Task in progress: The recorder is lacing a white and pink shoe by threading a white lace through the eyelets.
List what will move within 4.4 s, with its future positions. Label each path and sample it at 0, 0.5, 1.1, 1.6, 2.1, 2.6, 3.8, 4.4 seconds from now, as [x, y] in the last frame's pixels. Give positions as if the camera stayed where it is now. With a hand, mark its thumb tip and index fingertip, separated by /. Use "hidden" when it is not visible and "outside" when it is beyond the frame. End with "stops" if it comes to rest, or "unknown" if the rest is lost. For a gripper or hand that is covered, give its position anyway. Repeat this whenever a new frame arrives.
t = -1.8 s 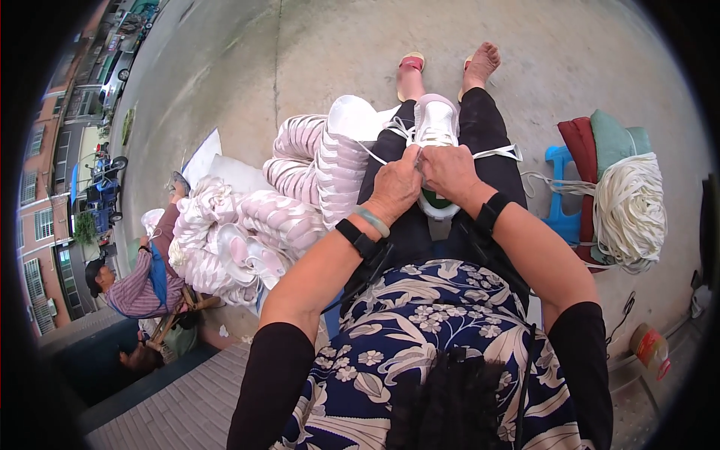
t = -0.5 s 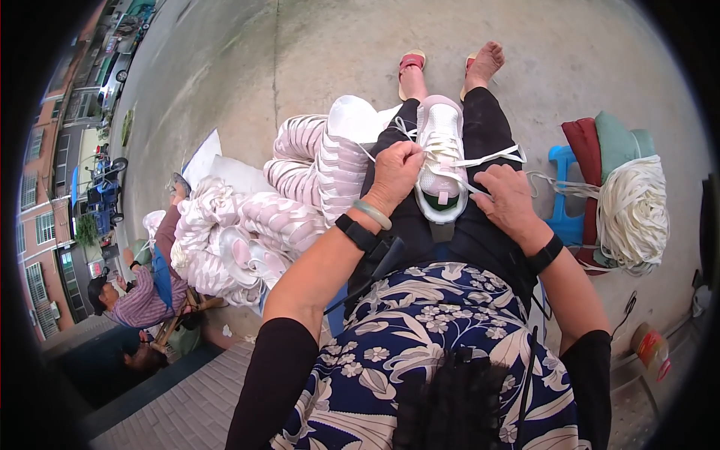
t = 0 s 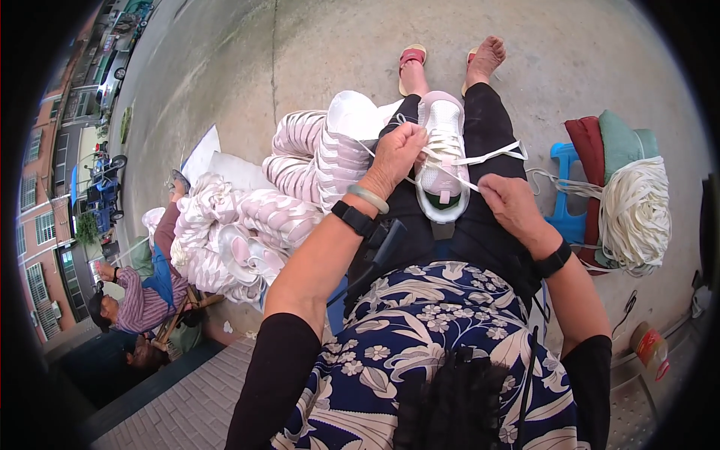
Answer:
left hand: [425, 133]/[427, 138] [424, 171]/[421, 153] [420, 167]/[415, 165] [437, 160]/[434, 149] [443, 176]/[450, 172] [443, 177]/[448, 174] [445, 200]/[456, 184] [449, 173]/[447, 171]
right hand: [482, 191]/[484, 189] [516, 218]/[522, 219] [494, 167]/[494, 160] [490, 161]/[490, 162] [481, 168]/[479, 166] [475, 164]/[473, 163] [463, 181]/[470, 175] [450, 183]/[460, 178]

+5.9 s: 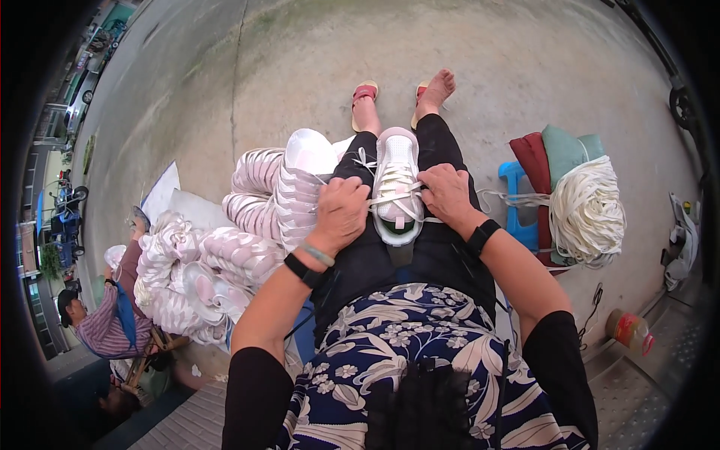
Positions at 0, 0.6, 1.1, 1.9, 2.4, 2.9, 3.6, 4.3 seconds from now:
left hand: [367, 202]/[366, 192] [373, 205]/[369, 204] [372, 206]/[371, 204] [372, 205]/[372, 204] [374, 216]/[371, 216] [372, 217]/[371, 215] [337, 236]/[338, 237] [357, 238]/[356, 238]
right hand: [427, 190]/[422, 182] [435, 190]/[434, 187] [440, 175]/[446, 180] [433, 186]/[433, 189] [427, 185]/[422, 188] [441, 178]/[438, 178] [408, 206]/[414, 191] [418, 213]/[416, 183]

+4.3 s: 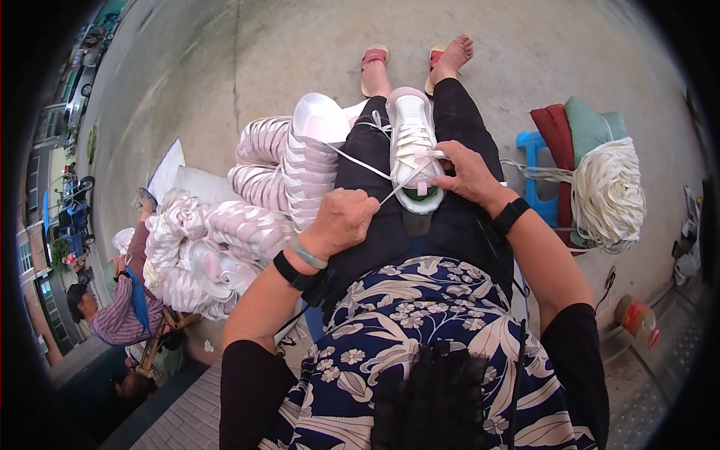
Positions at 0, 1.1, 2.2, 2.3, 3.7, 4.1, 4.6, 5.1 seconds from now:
left hand: [371, 209]/[370, 210] [283, 196]/[285, 196] [254, 203]/[250, 208] [261, 205]/[257, 211] [382, 151]/[381, 162] [381, 156]/[379, 160] [378, 157]/[379, 159] [385, 156]/[386, 158]
right hand: [437, 183]/[435, 151] [434, 183]/[437, 152] [577, 188]/[577, 189] [576, 188]/[575, 192] [452, 158]/[454, 159] [450, 160]/[453, 159] [443, 161]/[445, 162] [446, 168]/[459, 179]

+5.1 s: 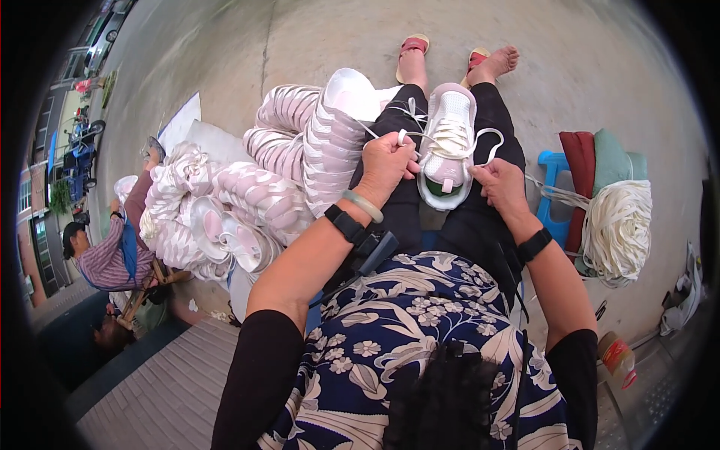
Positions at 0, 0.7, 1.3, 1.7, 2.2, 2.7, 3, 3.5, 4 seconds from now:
left hand: [414, 144]/[415, 147] [421, 148]/[421, 153] [424, 145]/[424, 154] [430, 149]/[431, 155] [420, 147]/[423, 156] [414, 153]/[416, 154] [449, 167]/[452, 162] [452, 169]/[455, 168] [454, 169]/[455, 172]
right hand: [472, 168]/[482, 182] [436, 162]/[439, 172] [437, 165]/[438, 171] [437, 165]/[433, 164] [431, 163]/[430, 166] [509, 209]/[512, 215] [498, 193]/[504, 196] [471, 164]/[475, 174] [469, 169]/[471, 175]

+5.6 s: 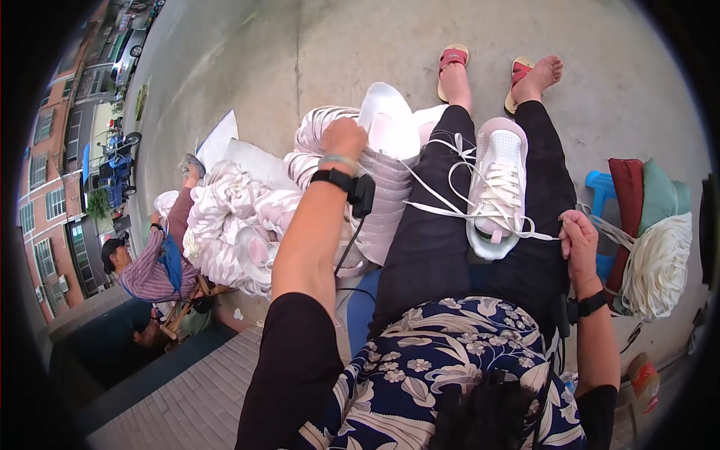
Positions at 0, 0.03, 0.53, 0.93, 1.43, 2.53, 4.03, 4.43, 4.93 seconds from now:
white and pink shoe upper: [497, 189] [497, 189] [497, 189] [493, 186] [490, 180] [475, 147] hidden hidden hidden
white shoelace: [496, 193] [497, 195] [485, 181] [485, 174] [488, 174] [433, 190] [464, 226] [436, 223] [409, 248]
white and pink shoe upper: [387, 121] [384, 119] [365, 234] [406, 210] [413, 208] [489, 199] [497, 208] [475, 206] [492, 198]
left hand: [357, 130]/[353, 134] [354, 132]/[349, 136] [311, 286]/[308, 305] [368, 257]/[362, 270] [370, 258]/[357, 271] [409, 183]/[416, 166] [461, 239]/[449, 242] [426, 229]/[421, 229] [459, 219]/[449, 216]
right hand: [567, 218]/[562, 218] [567, 219]/[562, 218] [563, 214]/[558, 214] [518, 228]/[524, 217] [516, 227]/[519, 227] [474, 268]/[471, 224] [532, 221]/[517, 212] [499, 236]/[496, 218] [522, 214]/[526, 214]

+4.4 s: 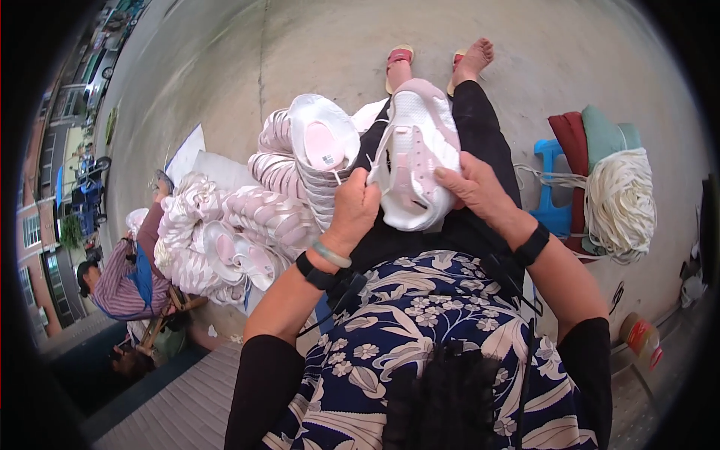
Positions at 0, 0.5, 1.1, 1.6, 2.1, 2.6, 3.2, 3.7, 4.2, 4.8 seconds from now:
white shoelace: [377, 161] [354, 182] [358, 169] [358, 169] [358, 169] hidden hidden hidden hidden hidden
white and pink shoe upper: [416, 156] [434, 153] [434, 153] [435, 151] [437, 149] [442, 156] [436, 150] stops
white shoelace: hidden hidden hidden hidden hidden hidden [608, 191] [627, 200] [514, 172] [461, 173]
left hand: [374, 183]/[371, 185] [404, 173]/[396, 172] [415, 177]/[402, 181] [421, 177]/[409, 176] [422, 179]/[412, 178] [396, 186]/[409, 169] [390, 171]/[393, 156] [382, 168]/[385, 155] [441, 202]/[463, 134] [381, 178]/[383, 182]
right hand: [438, 169]/[437, 164] [461, 158]/[470, 166] [457, 157]/[467, 154] [444, 171]/[466, 158] [446, 172]/[468, 164] [587, 203]/[588, 203] [604, 191]/[605, 196] [624, 202]/[621, 202] [475, 195]/[483, 194] [563, 169]/[564, 170]

